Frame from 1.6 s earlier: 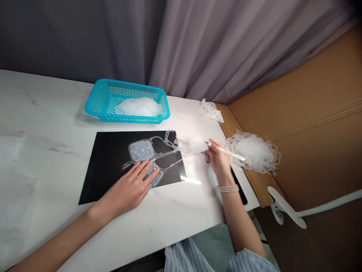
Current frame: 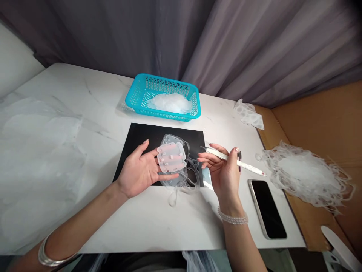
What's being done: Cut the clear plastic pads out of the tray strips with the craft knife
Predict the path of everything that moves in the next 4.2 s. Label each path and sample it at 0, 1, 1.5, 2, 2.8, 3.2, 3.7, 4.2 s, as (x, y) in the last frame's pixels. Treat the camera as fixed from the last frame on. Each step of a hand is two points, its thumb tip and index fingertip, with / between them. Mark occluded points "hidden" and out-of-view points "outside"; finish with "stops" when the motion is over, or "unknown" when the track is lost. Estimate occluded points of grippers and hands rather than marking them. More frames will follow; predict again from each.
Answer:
white craft knife: (233, 160) (218, 163) (225, 173) (236, 164) (246, 176) (227, 203) (230, 167) (195, 150)
clear plastic pad: (171, 157) (174, 163) (177, 154) (169, 157) (161, 88) hidden hidden hidden
stringy clear plastic strip remnant: (187, 178) (187, 178) (187, 178) (187, 178) (187, 178) (192, 168) (195, 162) (188, 154)
left hand: (149, 139)/(175, 145) (154, 144)/(178, 153) (154, 144)/(171, 147) (151, 142)/(173, 145) (162, 70)/(171, 71) (171, 194)/(179, 172) (169, 178)/(171, 158) (161, 170)/(168, 154)
right hand: (236, 145)/(211, 145) (207, 147)/(199, 153) (214, 151)/(202, 157) (229, 147)/(217, 151) (230, 155)/(217, 160) (213, 179)/(201, 185) (222, 149)/(214, 138) (187, 135)/(184, 129)

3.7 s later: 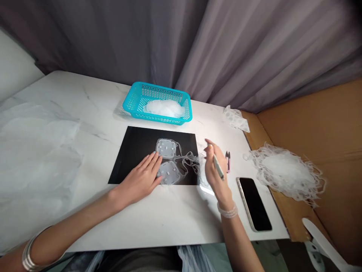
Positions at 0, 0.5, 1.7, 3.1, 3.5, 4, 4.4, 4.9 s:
white craft knife: (217, 164) (187, 149) (164, 177) (177, 196) (190, 152) (182, 149) (192, 145) (182, 146)
clear plastic pad: (166, 148) (166, 148) (166, 148) (158, 147) (154, 155) (151, 151) (135, 140) (145, 147)
clear plastic pad: (169, 173) (169, 173) (169, 173) (169, 173) (169, 173) (167, 162) (168, 149) (168, 149)
stringy clear plastic strip remnant: (187, 161) (180, 154) (180, 154) (180, 154) (181, 164) (176, 171) (176, 157) (162, 160)
left hand: (163, 177)/(165, 159) (156, 169)/(162, 155) (153, 169)/(158, 157) (153, 135)/(166, 144) (160, 149)/(164, 147) (157, 148)/(162, 143) (133, 127)/(135, 124) (139, 133)/(148, 129)
right hand: (209, 148)/(204, 139) (179, 136)/(177, 132) (157, 160)/(154, 159) (153, 168)/(142, 164) (174, 141)/(177, 151) (160, 144)/(174, 145) (186, 137)/(191, 140) (157, 144)/(173, 144)

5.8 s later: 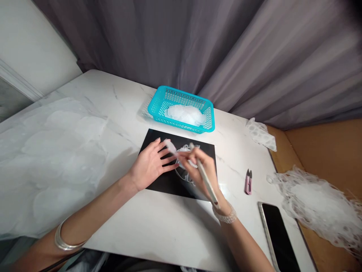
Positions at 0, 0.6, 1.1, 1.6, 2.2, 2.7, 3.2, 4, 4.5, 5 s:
white craft knife: (205, 177) (231, 162) (252, 170) (226, 188) (225, 162) (231, 207) (237, 181) (284, 201) (234, 176) (206, 180)
clear plastic pad: (172, 148) (170, 152) (166, 144) hidden hidden hidden hidden hidden hidden hidden
clear plastic pad: (184, 157) (184, 157) (184, 157) (184, 157) (193, 158) (199, 146) (185, 159) (192, 155) (197, 159) (197, 159)
stringy clear plastic strip remnant: (187, 172) (187, 172) (187, 172) (187, 172) (208, 179) (201, 185) (214, 215) hidden (183, 188) (176, 189)
left hand: (161, 138)/(170, 138) (158, 136)/(175, 138) (161, 136)/(169, 130) (191, 124)/(190, 106) (188, 160)/(186, 155) (193, 143)/(189, 141) (182, 150)/(182, 138) (183, 148)/(189, 125) (184, 178)/(190, 165) (184, 178)/(189, 163)
right hand: (181, 157)/(197, 164) (205, 142)/(217, 154) (221, 146)/(233, 160) (210, 166)/(221, 175) (208, 151)/(220, 156) (213, 177)/(228, 186) (205, 159)/(226, 166) (220, 162)/(245, 170) (228, 159)/(218, 155) (195, 166)/(189, 163)

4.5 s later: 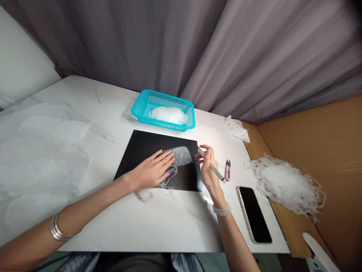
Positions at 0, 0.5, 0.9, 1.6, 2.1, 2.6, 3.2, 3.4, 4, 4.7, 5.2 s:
white craft knife: (211, 165) (188, 171) (183, 178) (186, 175) (180, 181) (262, 175) (224, 159) (218, 158) (225, 165) stops
clear plastic pad: (181, 156) (181, 156) (181, 156) (181, 156) (181, 156) (238, 162) (197, 153) (191, 152) (169, 159) (165, 154) (162, 151)
stringy clear plastic strip remnant: (165, 178) (158, 180) (158, 180) (158, 180) (158, 180) (169, 171) (164, 173) stops
left hand: (168, 173)/(174, 160) (169, 173)/(174, 159) (169, 172)/(174, 159) (168, 170)/(175, 160) (168, 169)/(173, 160) (168, 170)/(175, 159) (182, 149)/(188, 153) (179, 151)/(183, 153) (159, 139)/(177, 146) (155, 139)/(172, 142) (152, 135)/(168, 138)
right hand: (204, 150)/(198, 148) (178, 160)/(173, 158) (176, 165)/(171, 164) (178, 162)/(173, 159) (175, 162)/(169, 155) (249, 156)/(240, 160) (216, 149)/(216, 143) (211, 148)/(212, 143) (235, 149)/(209, 151) (228, 151)/(208, 154) (231, 152)/(211, 156)

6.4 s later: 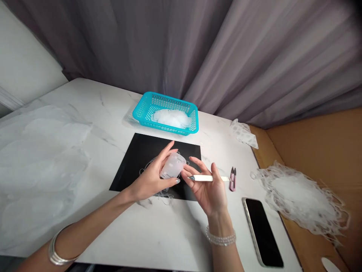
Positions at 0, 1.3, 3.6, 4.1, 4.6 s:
white craft knife: (208, 178) (226, 182) hidden (186, 189) (119, 183)
clear plastic pad: (173, 166) (172, 97) hidden hidden hidden
clear tray strip with seven pads: hidden hidden (16, 161) (28, 163) (67, 156)
left hand: (178, 177)/(173, 140) (171, 103)/(176, 93) (1, 184)/(12, 165) (48, 176)/(70, 169) (39, 126)/(13, 147)
right hand: (212, 159)/(193, 158) (230, 166)/(198, 164) unknown

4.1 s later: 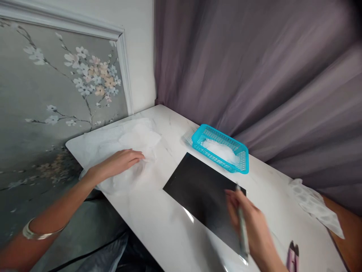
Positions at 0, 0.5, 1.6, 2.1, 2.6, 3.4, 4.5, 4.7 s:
white craft knife: (242, 223) (192, 185) (264, 269) outside outside (282, 219) (234, 206) (229, 208)
clear tray strip with seven pads: (136, 147) (176, 154) (204, 196) (208, 197) (199, 195) (201, 193) (195, 192) (195, 192)
left hand: (141, 159)/(147, 160) (184, 136)/(171, 142) unknown
right hand: (227, 197)/(229, 199) (181, 165)/(194, 170) (255, 252)/(242, 244) (315, 261)/(298, 243) (308, 248)/(305, 238) (260, 197)/(253, 195) (227, 192)/(220, 185) (225, 191)/(221, 181)

